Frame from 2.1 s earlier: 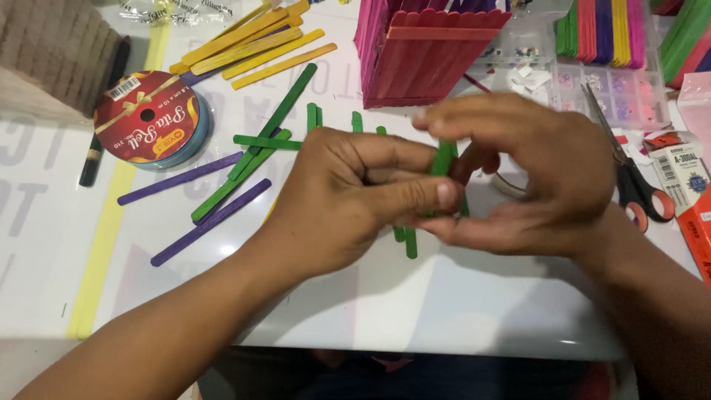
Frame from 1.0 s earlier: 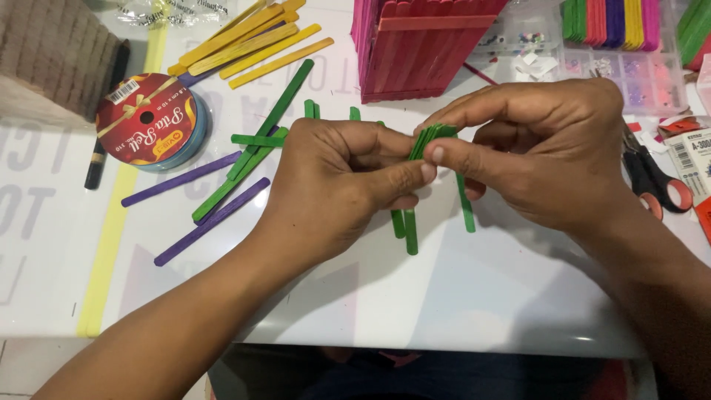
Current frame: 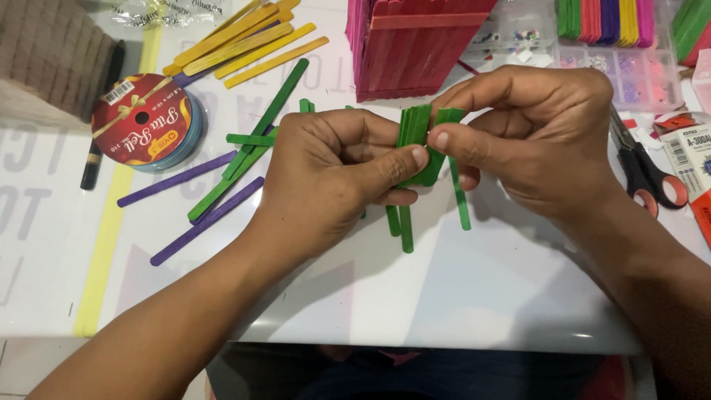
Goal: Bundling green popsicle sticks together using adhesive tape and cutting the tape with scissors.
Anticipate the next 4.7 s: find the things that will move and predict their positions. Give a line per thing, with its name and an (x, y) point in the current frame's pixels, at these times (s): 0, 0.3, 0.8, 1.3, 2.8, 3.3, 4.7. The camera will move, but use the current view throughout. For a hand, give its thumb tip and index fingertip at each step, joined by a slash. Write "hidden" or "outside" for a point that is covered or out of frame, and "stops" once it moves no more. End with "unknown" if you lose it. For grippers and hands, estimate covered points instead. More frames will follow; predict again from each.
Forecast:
bundle of short green popsicle sticks: (425, 142) (425, 149) (424, 148) (430, 146) (424, 167) (379, 116) (397, 136)
left hand: (426, 156)/(420, 154) (427, 163)/(429, 159) (422, 157)/(430, 159) (421, 155)/(437, 146) (428, 179)/(442, 166) (393, 120)/(391, 59) (407, 145)/(419, 113)
right hand: (430, 134)/(443, 112) (426, 137)/(434, 116) (424, 135)/(426, 116) (427, 134)/(433, 124) (423, 173)/(431, 130) (433, 193)/(424, 141) (452, 140)/(455, 101)

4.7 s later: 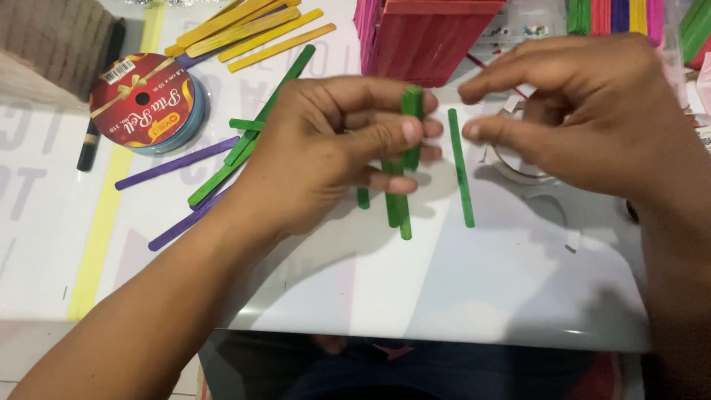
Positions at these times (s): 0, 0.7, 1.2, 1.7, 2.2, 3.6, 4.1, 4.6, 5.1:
bundle of short green popsicle sticks: (412, 126) (409, 126) (433, 171) (440, 173) (435, 183) (423, 121) (420, 122) (412, 115) (421, 131)
long green popsicle stick: (461, 168) (465, 182) (455, 189) (438, 213) (431, 224) (444, 139) (447, 140) (496, 98) (534, 89)
short green popsicle stick: hidden hidden hidden hidden hidden hidden hidden (501, 54) (536, 45)
left hand: (423, 135)/(434, 103) (423, 127)/(433, 73) (445, 174)/(453, 161) (454, 179)/(458, 162) (452, 187)/(457, 173) (429, 124)/(436, 100) (425, 122)/(437, 100) (415, 115)/(426, 93) (460, 112)/(469, 77)
right hand: (464, 133)/(469, 93) (458, 184)/(460, 119) (449, 156)/(469, 117) (450, 165)/(471, 123) (443, 156)/(460, 137) (433, 153)/(447, 129) (440, 150)/(446, 133) (483, 92)/(486, 93) (517, 89)/(526, 85)

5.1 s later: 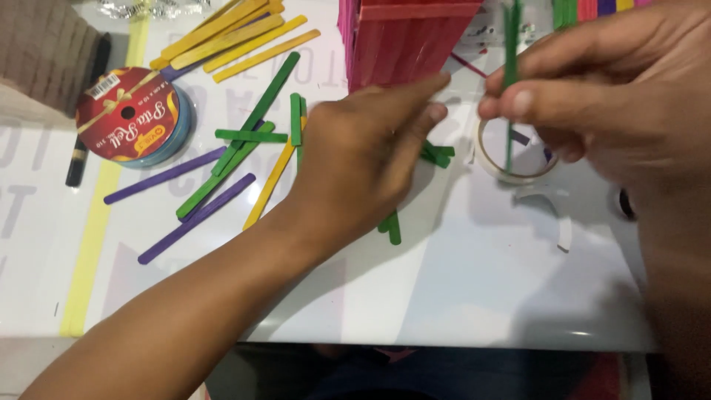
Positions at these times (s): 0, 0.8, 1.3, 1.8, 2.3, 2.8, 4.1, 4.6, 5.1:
long green popsicle stick: (511, 87) (423, 204) (421, 239) (414, 219) (424, 166) (426, 182) (422, 173) (415, 174) (423, 177)
short green popsicle stick: (512, 42) (433, 166) (432, 202) (417, 172) (425, 163) (456, 140) (404, 111) (421, 126) (436, 136)
left hand: (437, 112)/(444, 77) (452, 183)/(457, 176) (452, 215)/(453, 224) (453, 177)/(426, 202) (427, 183)/(396, 210) (450, 185)/(442, 177) (408, 135)/(421, 115) (421, 151)/(440, 124) (434, 166)/(446, 140)
right hand: (495, 87)/(504, 83) (439, 141)/(444, 122) (433, 178)/(446, 156) (421, 148)/(421, 130) (427, 173)/(427, 153) (471, 111)/(482, 92) (419, 164)/(431, 155) (432, 152)/(438, 146) (432, 106)/(458, 78)

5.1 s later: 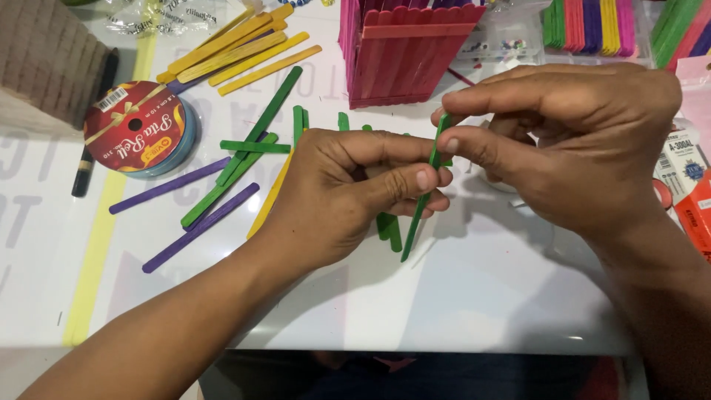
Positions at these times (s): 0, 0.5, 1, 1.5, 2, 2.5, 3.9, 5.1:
long green popsicle stick: (424, 189) (427, 225) (429, 174) (421, 169) (432, 176) (449, 196) (456, 129) (477, 147)
short green popsicle stick: (437, 150) (439, 181) (421, 141) (404, 127) (415, 145) (409, 200) hidden hidden
black and orange scissors: hidden hidden hidden (628, 159) (628, 159) (628, 159) (650, 155) (478, 219)
left hand: (436, 178)/(446, 153) (445, 196)/(454, 187) (433, 170)/(436, 146) (417, 153)/(391, 51) (429, 165)/(417, 98) (439, 205)/(436, 200) (408, 159)/(416, 159) (435, 179)/(440, 174)
right hand: (433, 121)/(457, 96) (433, 158)/(449, 144) (453, 139)/(434, 93) (431, 180)/(413, 158) (446, 193)/(426, 173) (439, 197)/(446, 198) (671, 198)/(667, 157) (471, 307)/(458, 232)

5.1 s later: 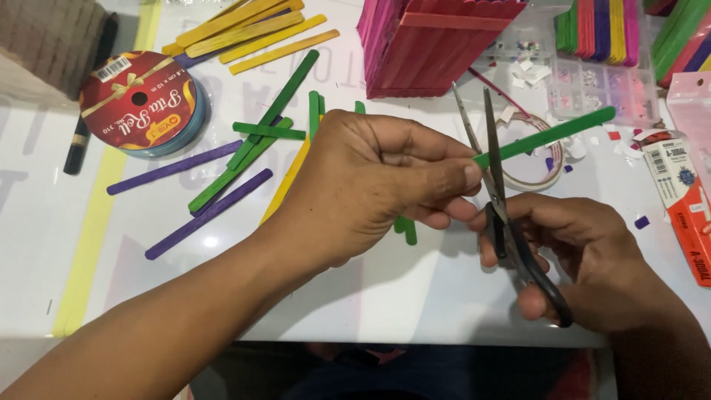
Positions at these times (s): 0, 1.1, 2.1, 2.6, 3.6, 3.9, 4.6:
long green popsicle stick: (524, 144) (521, 155) (487, 174) (482, 173) (433, 116) (449, 139) (467, 179)
short green popsicle stick: hidden hidden hidden hidden (440, 119) (455, 142) (476, 178)
black and orange scissors: (502, 217) (523, 222) (491, 240) (489, 236) (559, 218) stops
left hand: (480, 175)/(478, 170) (481, 185)/(479, 173) (464, 192)/(461, 195) (463, 189)/(457, 194) (443, 128)/(439, 124) (458, 149)/(454, 141) (493, 192)/(505, 157)
right hand: (489, 303)/(476, 229) (552, 316)/(473, 226) (473, 296)/(469, 283) (466, 288)/(474, 282) (599, 255)/(586, 181) (573, 189)/(559, 144) (504, 166)/(498, 166)

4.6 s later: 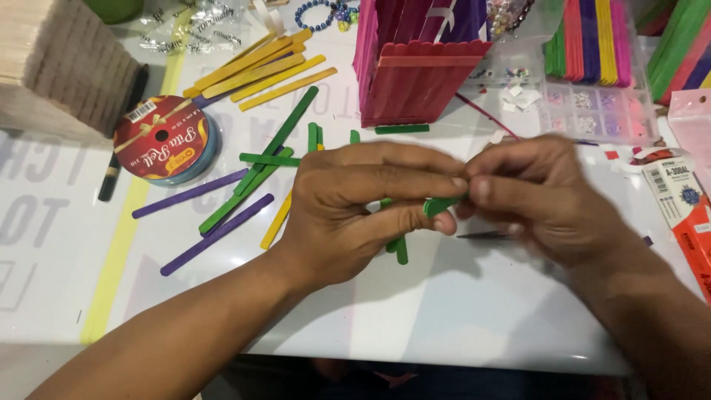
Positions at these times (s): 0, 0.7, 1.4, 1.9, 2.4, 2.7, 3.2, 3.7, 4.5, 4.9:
long green popsicle stick: (442, 203) (431, 206) (445, 222) (439, 210) (433, 198) (433, 198) (433, 198) (433, 198) hidden hidden
short green popsicle stick: (442, 203) (431, 206) (443, 223) (445, 214) (444, 199) (459, 185) (459, 183) (473, 178) (455, 204) (456, 195)
long light green popsicle stick: (401, 244) (401, 244) (401, 244) (401, 244) (401, 244) (388, 209) (380, 212) (384, 185) (432, 233) (427, 235)
left hand: (451, 217)/(457, 186) (447, 200)/(450, 197) (451, 224)/(460, 219) (288, 36)/(273, 44) (365, 173)/(340, 155) (410, 248)/(375, 155) (398, 258)/(368, 163) (400, 190)/(383, 182) (447, 199)/(449, 177) (448, 205)/(443, 195)
right hand: (473, 191)/(468, 191) (422, 252)/(436, 158) (448, 214)/(459, 188) (456, 192)/(453, 186) (451, 187)/(455, 177) (473, 162)/(474, 151) (474, 157)/(479, 151) (495, 142)/(488, 144) (460, 177)/(471, 167) (453, 173)/(469, 158)

